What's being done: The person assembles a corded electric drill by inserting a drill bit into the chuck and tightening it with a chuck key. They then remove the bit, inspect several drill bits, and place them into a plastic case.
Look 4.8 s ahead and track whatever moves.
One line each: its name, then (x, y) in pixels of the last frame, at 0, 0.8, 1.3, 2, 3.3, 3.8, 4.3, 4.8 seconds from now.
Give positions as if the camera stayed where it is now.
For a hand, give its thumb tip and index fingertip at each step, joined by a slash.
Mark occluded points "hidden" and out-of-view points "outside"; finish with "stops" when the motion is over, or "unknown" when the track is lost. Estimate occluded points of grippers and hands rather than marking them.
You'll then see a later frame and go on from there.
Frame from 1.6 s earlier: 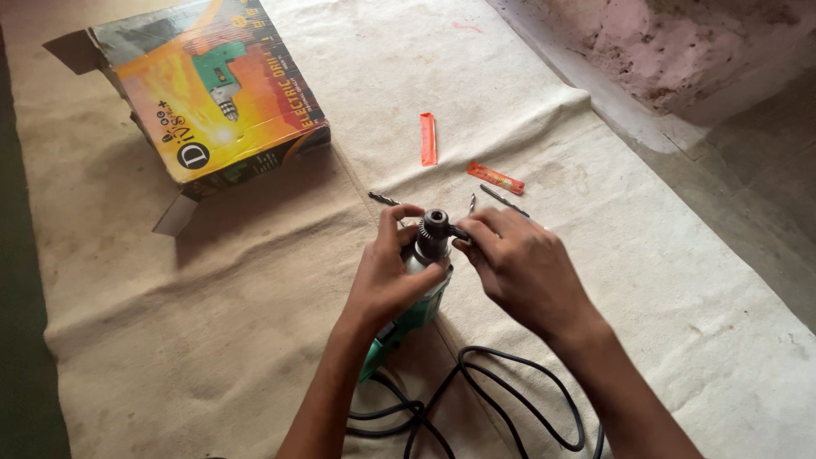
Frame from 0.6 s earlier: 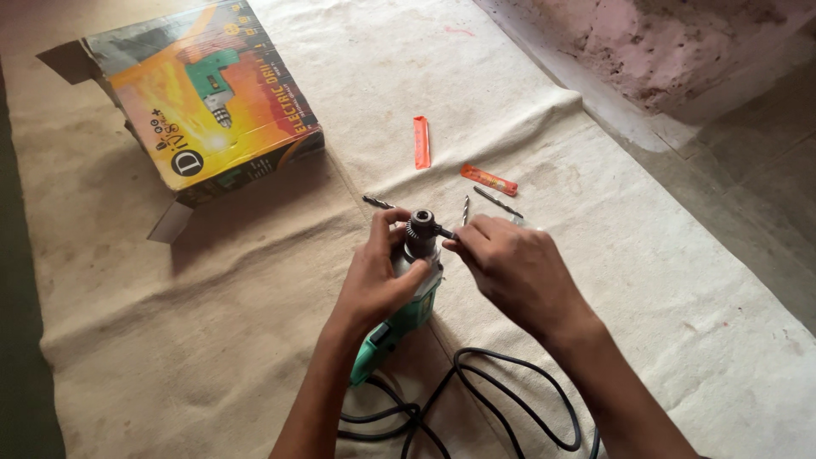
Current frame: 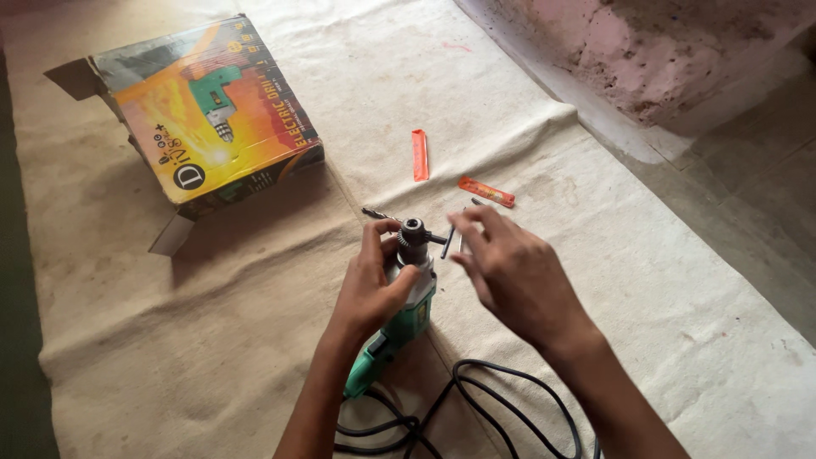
right hand: (454, 260)/(457, 226) (458, 251)/(458, 224) (456, 237)/(447, 274) (448, 245)/(470, 251) (471, 239)/(465, 274) (447, 252)/(463, 254) (473, 235)/(474, 215) (466, 233)/(453, 276)

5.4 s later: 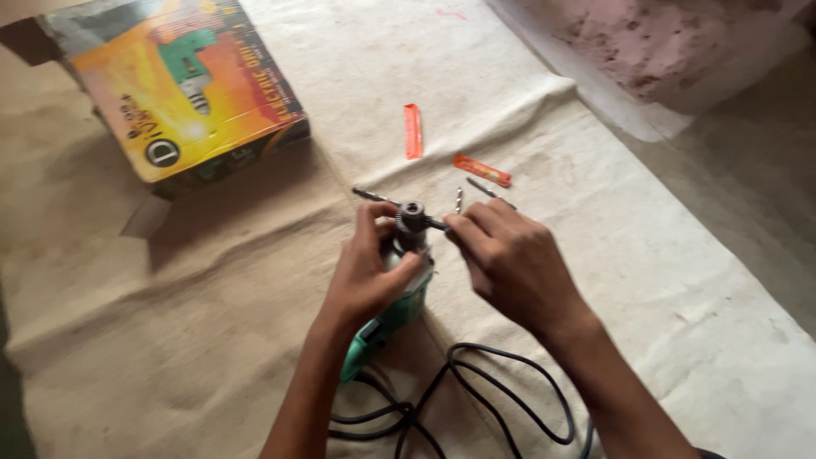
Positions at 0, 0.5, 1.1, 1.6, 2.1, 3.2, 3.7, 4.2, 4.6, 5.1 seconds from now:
right hand: (463, 241)/(455, 226) (448, 235)/(456, 268) (445, 219)/(439, 258) (456, 241)/(466, 209) (440, 227)/(433, 273) (465, 210)/(476, 220) (443, 241)/(445, 249) (445, 272)/(426, 262) (450, 247)/(432, 211) (463, 206)/(452, 250)

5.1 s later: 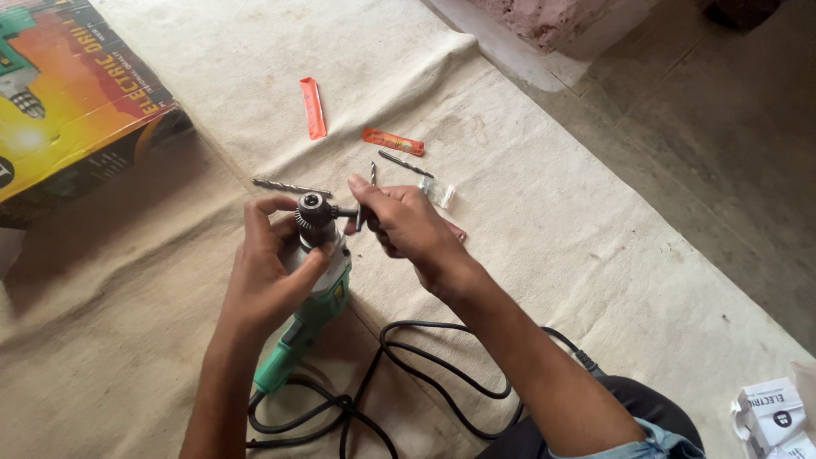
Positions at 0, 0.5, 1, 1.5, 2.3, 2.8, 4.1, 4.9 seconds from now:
black T-shaped chuck key: (351, 213) (343, 219) (339, 215) (334, 211) (334, 207) (334, 220) (322, 201) (340, 209)
left hand: (325, 249)/(293, 208) (321, 251)/(291, 209) (324, 247)/(296, 208) (315, 244)/(286, 206) (313, 235)/(275, 204) (315, 243)/(281, 216) (308, 235)/(274, 207) (324, 240)/(287, 213)
right hand: (357, 181)/(354, 230) (352, 192)/(367, 237) (361, 221)/(361, 223) (360, 198)/(367, 175) (372, 218)/(367, 168) (336, 209)/(342, 252) (328, 177)/(339, 220) (341, 195)/(347, 239)

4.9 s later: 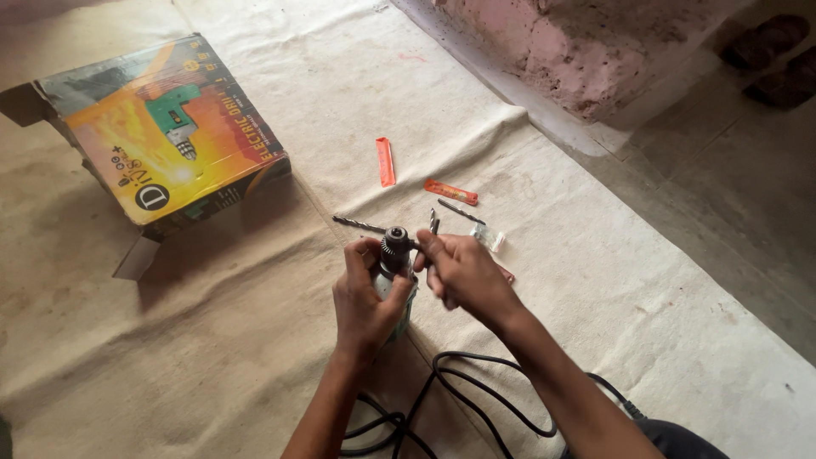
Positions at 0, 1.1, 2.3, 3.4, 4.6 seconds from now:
green corded electric drill: (398, 316) (398, 334) (397, 335) (398, 323) (396, 312)
black T-shaped chuck key: (420, 247) (421, 255) (417, 263) (415, 248) (446, 238)
left hand: (403, 272)/(378, 247) (394, 278)/(380, 254) (390, 281)/(379, 258) (392, 273)/(378, 245) (415, 266)/(388, 241)
right hand: (422, 235)/(421, 272) (423, 257)/(439, 213) (423, 273)/(430, 269) (422, 243)/(415, 287) (445, 227)/(441, 222)

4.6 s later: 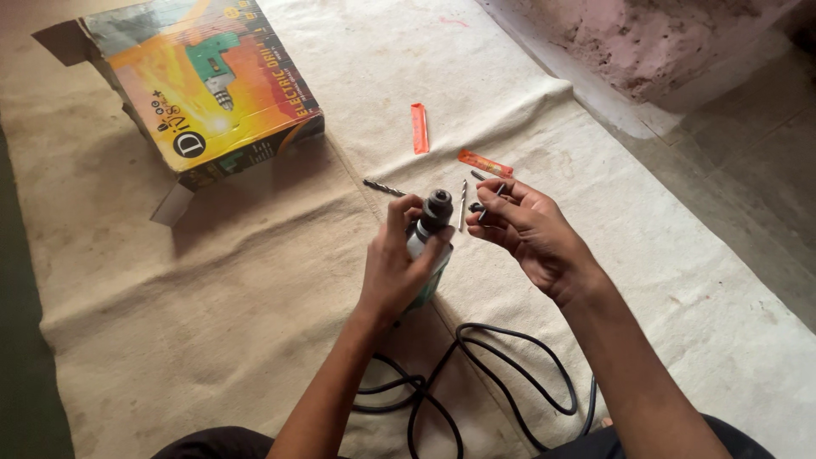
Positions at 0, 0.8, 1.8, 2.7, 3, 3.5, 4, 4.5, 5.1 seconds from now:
green corded electric drill: (427, 277) (419, 272) (434, 269) (388, 253) (382, 246) (374, 242) (381, 239) stops
black T-shaped chuck key: (485, 205) (485, 203) hidden (443, 223) (448, 249) (449, 209) (529, 136) (511, 149) (437, 202)
left hand: (450, 231)/(423, 204) (424, 216)/(392, 197) (401, 212)/(416, 209) (382, 220)/(361, 215) (369, 207)/(362, 215) (349, 208)/(339, 214) (349, 211)/(342, 218) (350, 207)/(318, 201) (411, 202)/(423, 187)
right hand: (485, 193)/(480, 188) (475, 216)/(472, 191) (429, 240)/(425, 204) (452, 229)/(448, 219) (451, 243)/(450, 235) (464, 211)/(463, 198) (551, 154)/(556, 100) (538, 165)/(538, 118) (461, 205)/(450, 175)

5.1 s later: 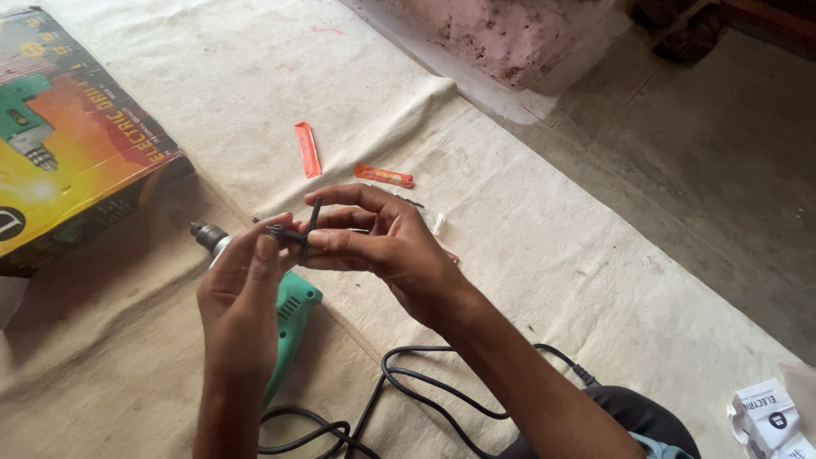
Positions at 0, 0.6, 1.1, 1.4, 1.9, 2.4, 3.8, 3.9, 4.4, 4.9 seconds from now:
green corded electric drill: (288, 306) (288, 306) (288, 306) (288, 306) (288, 306) (288, 306) (288, 306) (288, 306) (288, 306) (224, 298)
black T-shaped chuck key: (301, 236) (324, 247) (315, 248) (284, 296) (281, 295) hidden hidden hidden hidden hidden
left hand: (271, 242)/(286, 220) (182, 276)/(302, 210) (165, 282)/(287, 205) (170, 281)/(286, 201) (153, 291)/(263, 201) (378, 287)/(373, 281) (94, 320)/(110, 334) (84, 318)/(102, 338) (136, 302)/(41, 320) (205, 294)/(116, 290)
right hand: (321, 238)/(310, 204) (333, 231)/(332, 212) (339, 226)/(329, 218) (300, 284)/(287, 257) (400, 165)/(394, 160) (397, 172)/(395, 164) (430, 162)/(422, 152) (416, 168)/(412, 160) (298, 333)/(325, 248) (229, 363)/(279, 260)

